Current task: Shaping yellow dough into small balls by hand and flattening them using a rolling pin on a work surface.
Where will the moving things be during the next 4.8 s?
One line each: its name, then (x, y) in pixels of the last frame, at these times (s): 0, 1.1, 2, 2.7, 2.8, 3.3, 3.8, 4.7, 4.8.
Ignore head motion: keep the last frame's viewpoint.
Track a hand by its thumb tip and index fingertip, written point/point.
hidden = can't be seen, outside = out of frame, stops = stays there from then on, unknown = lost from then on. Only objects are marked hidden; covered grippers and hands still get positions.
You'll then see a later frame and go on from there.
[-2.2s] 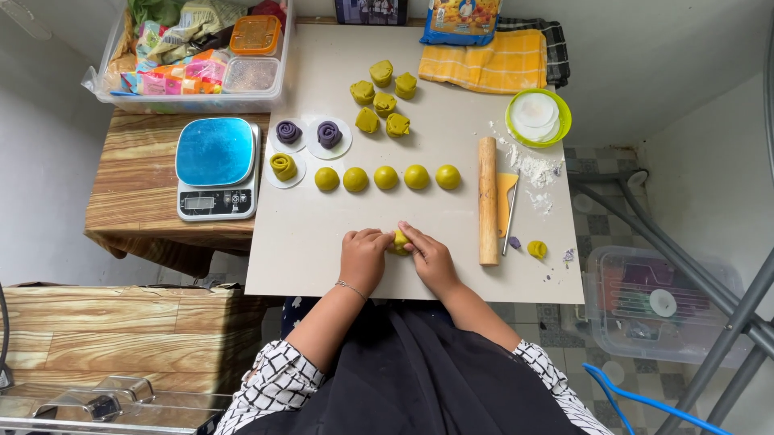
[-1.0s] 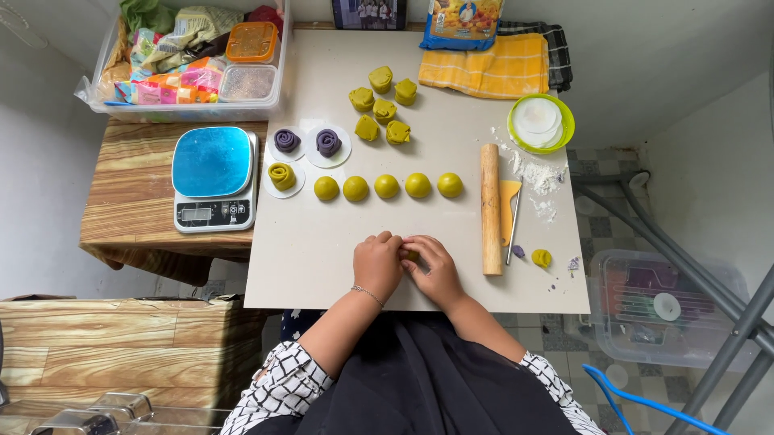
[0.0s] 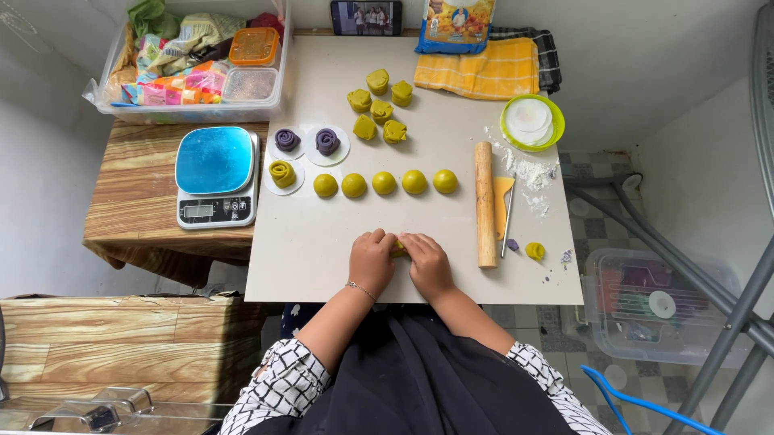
right hand: (406, 245)/(398, 238) (419, 258)/(408, 258) (404, 253)/(395, 227) (401, 253)/(395, 239) (406, 257)/(396, 236) (414, 260)/(406, 235) (411, 250)/(403, 236) stops

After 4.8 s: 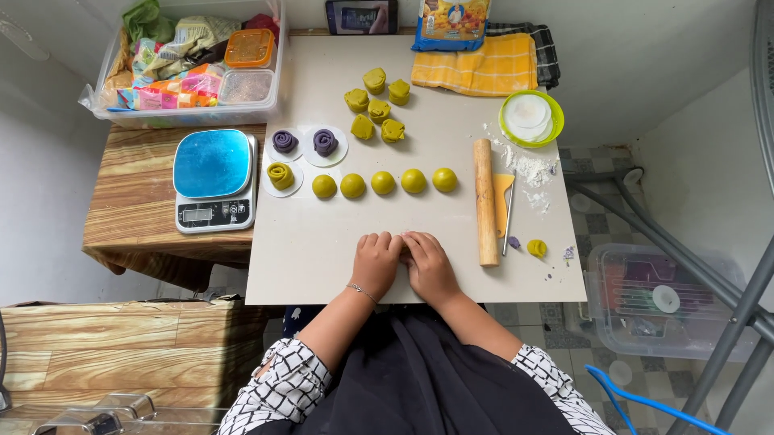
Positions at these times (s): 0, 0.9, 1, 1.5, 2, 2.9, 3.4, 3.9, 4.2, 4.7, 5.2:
left hand: (395, 243)/(395, 247) (401, 259)/(392, 246) (401, 263)/(392, 248) (398, 252)/(395, 252) (383, 260)/(384, 256) (393, 271)/(388, 239) (399, 250)/(401, 234) (393, 245)/(392, 248) (397, 248)/(388, 244) (386, 252)/(382, 247) (387, 249)/(390, 251)
right hand: (410, 253)/(403, 237) (416, 248)/(404, 242) (418, 251)/(404, 243) (404, 253)/(401, 238) (402, 248)/(407, 238) (392, 269)/(396, 231) (410, 248)/(398, 231) (413, 248)/(411, 231) (414, 250)/(408, 247) (395, 271)/(397, 236) (389, 270)/(392, 244)

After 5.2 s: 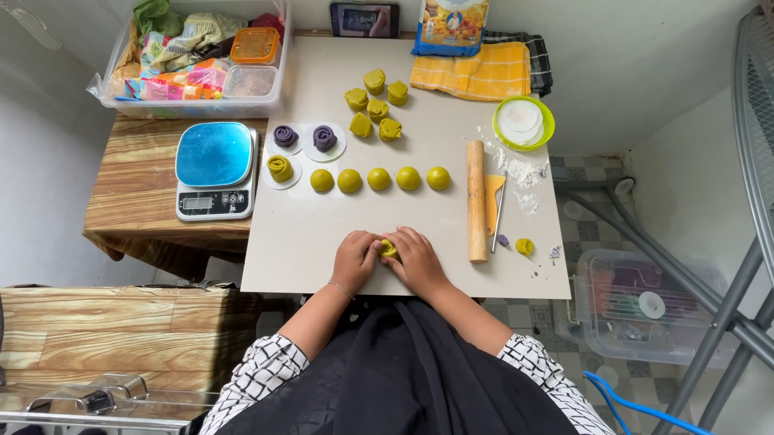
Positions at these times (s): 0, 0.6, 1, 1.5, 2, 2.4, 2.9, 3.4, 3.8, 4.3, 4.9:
left hand: (380, 240)/(383, 243) (395, 257)/(387, 226) (382, 250)/(385, 240) (381, 243)/(384, 240) (386, 245)/(384, 237) (379, 245)/(379, 235) (389, 245)/(383, 232) (387, 237)/(387, 237) (373, 250)/(380, 240) (331, 241)/(334, 230) (335, 245)/(340, 226)
right hand: (381, 261)/(385, 236) (390, 247)/(389, 225) (386, 259)/(385, 229) (398, 243)/(388, 236) (394, 247)/(387, 235) (387, 253)/(385, 231) (390, 261)/(392, 226) (401, 242)/(390, 228) (378, 251)/(385, 230) (377, 263)/(383, 231) (382, 246)/(388, 223)

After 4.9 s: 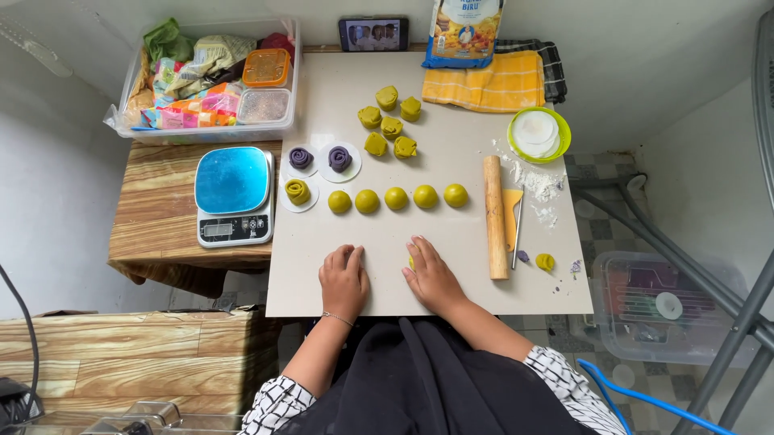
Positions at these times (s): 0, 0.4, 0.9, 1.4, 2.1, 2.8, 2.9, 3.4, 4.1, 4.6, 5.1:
yellow dough piece: (414, 261) (413, 264) (422, 275) hidden hidden (427, 269) (428, 263) (429, 281) (421, 279) hidden hidden
right hand: (404, 270)/(409, 246) (411, 269)/(410, 254) (420, 282)/(417, 268) (402, 277)/(388, 272) (415, 283)/(405, 269) (419, 285)/(413, 268) (416, 278)/(415, 260) (425, 291)/(418, 270) (417, 288)/(413, 268) (412, 291)/(403, 277) (390, 286)/(382, 268)

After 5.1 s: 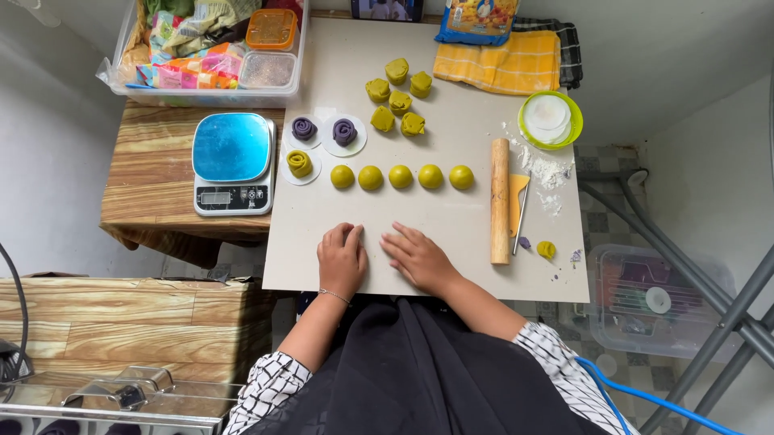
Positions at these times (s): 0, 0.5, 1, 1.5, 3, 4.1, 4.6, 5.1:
right hand: (389, 262)/(382, 243) (395, 239)/(390, 224) (404, 233)/(401, 218) (412, 247)/(410, 230) (411, 270)/(405, 256) (406, 259)/(394, 246) (396, 248)/(389, 233) (401, 235)/(397, 223)

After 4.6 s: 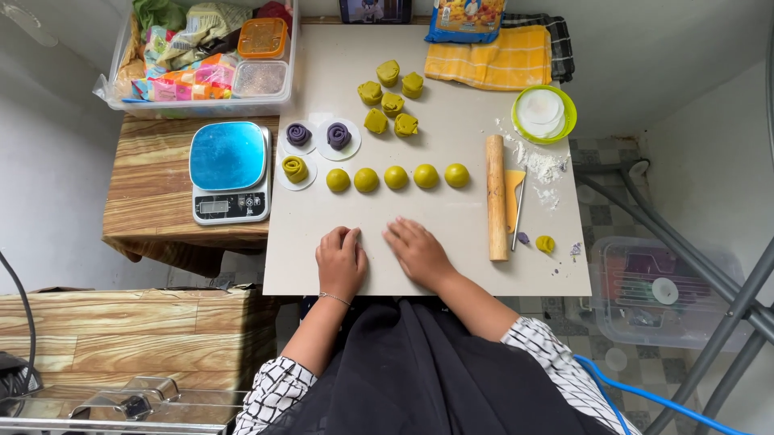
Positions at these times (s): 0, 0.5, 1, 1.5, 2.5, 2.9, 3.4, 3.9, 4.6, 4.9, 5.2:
yellow dough piece: hidden hidden hidden (422, 246) (418, 229) (416, 223) (420, 238) (422, 249) (417, 242) stops
right hand: (393, 248)/(385, 234) (398, 235)/(394, 223) (408, 239)/(406, 222) (415, 253)/(415, 231) (402, 263)/(393, 248) (400, 236)/(402, 220) (413, 241)/(413, 224) (416, 257)/(418, 236) (409, 243)/(408, 224) (407, 264)/(397, 248) (402, 239)/(404, 217)

